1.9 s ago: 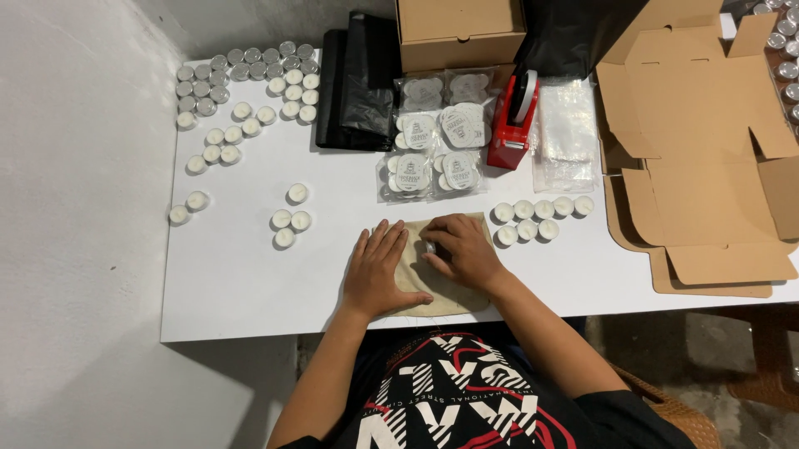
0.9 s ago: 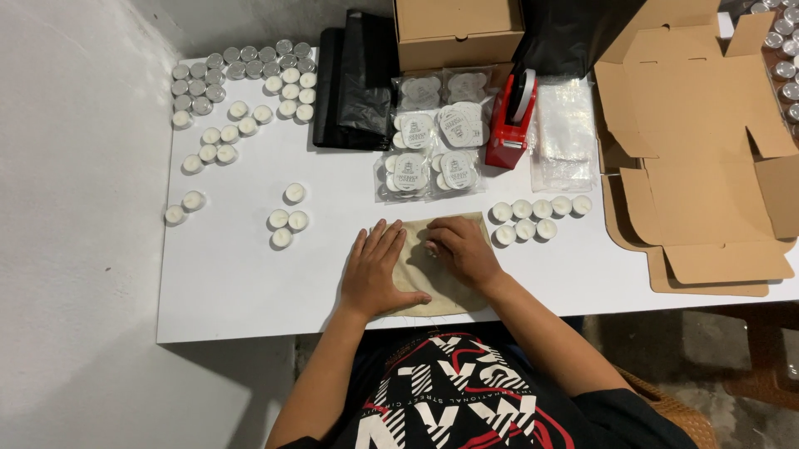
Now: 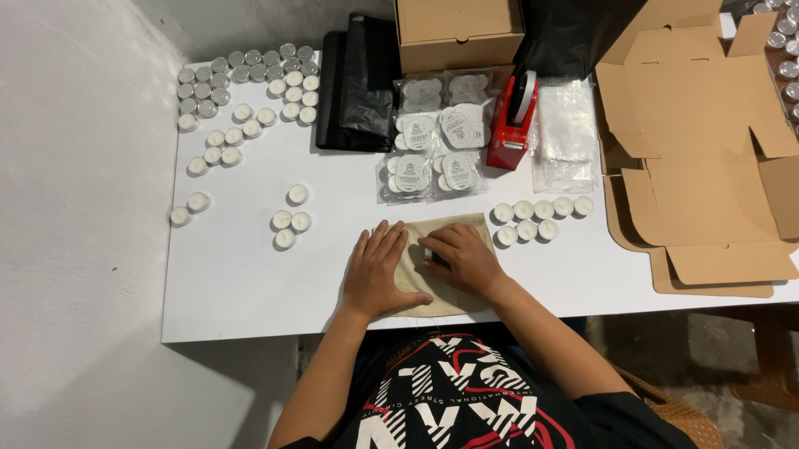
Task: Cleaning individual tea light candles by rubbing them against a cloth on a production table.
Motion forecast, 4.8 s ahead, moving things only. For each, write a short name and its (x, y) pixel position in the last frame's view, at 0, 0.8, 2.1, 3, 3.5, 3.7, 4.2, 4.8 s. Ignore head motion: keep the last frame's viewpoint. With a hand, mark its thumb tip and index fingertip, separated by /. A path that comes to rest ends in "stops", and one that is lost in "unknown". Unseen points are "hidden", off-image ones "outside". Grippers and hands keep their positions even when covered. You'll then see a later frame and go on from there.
white tea light candle: (428, 254) (431, 257) (428, 255) (469, 259) (577, 235) (571, 226) (568, 226) (564, 225)
left hand: (433, 300)/(407, 233) (434, 299)/(406, 233) (433, 299)/(406, 233) (433, 302)/(406, 233) (434, 303)/(407, 236) (434, 302)/(407, 235) (434, 302)/(409, 235) (303, 227)/(294, 210)
right hand: (426, 262)/(424, 243) (425, 264)/(427, 251) (422, 264)/(424, 242) (459, 272)/(470, 248) (568, 242)/(587, 226) (567, 240)/(584, 220) (537, 238)/(545, 213) (422, 278)/(421, 254)

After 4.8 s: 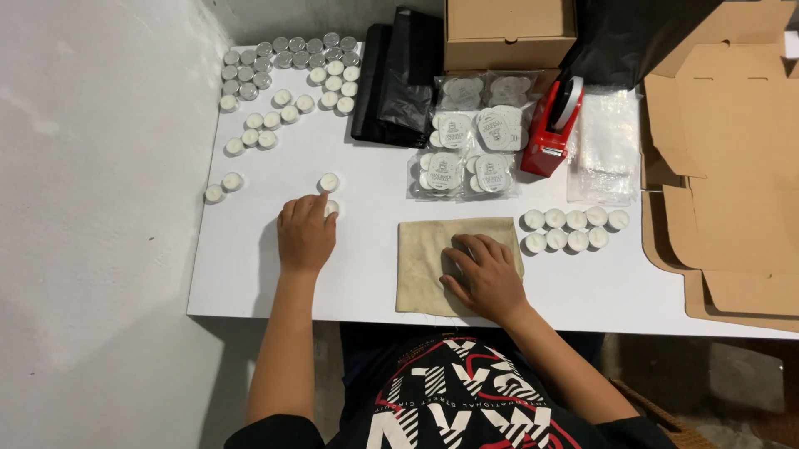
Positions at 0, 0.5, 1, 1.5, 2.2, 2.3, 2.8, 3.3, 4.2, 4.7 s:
white tea light candle: (331, 208) (332, 208) (448, 255) (446, 261) (445, 258) (451, 272) (466, 265) (470, 259) (471, 258) (472, 246)
left hand: (332, 215)/(325, 197) (338, 216)/(329, 204) (448, 265)/(447, 255) (446, 289)/(433, 242) stops
right hand: (446, 276)/(446, 252) (444, 278)/(447, 253) (463, 270)/(457, 245) (443, 263)/(443, 249) (441, 265)/(440, 246) (448, 279)/(446, 261) (463, 272)/(461, 255) (468, 267)/(466, 249) (467, 266)/(466, 249) (468, 255)/(468, 239)

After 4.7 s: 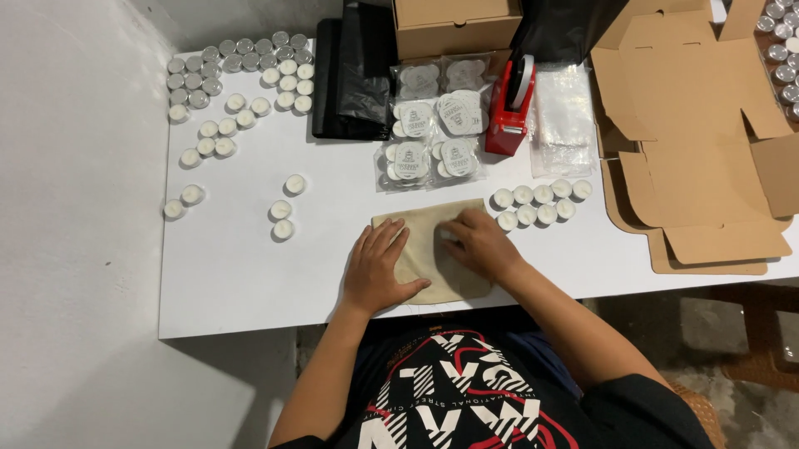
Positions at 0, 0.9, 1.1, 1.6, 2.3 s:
white tea light candle: (447, 232) (448, 242) (423, 230) (422, 236) (446, 248)
right hand: (445, 243)/(443, 226) (448, 250)/(444, 235) (420, 238)/(418, 223) (418, 243)/(417, 230) (442, 256)/(440, 244)

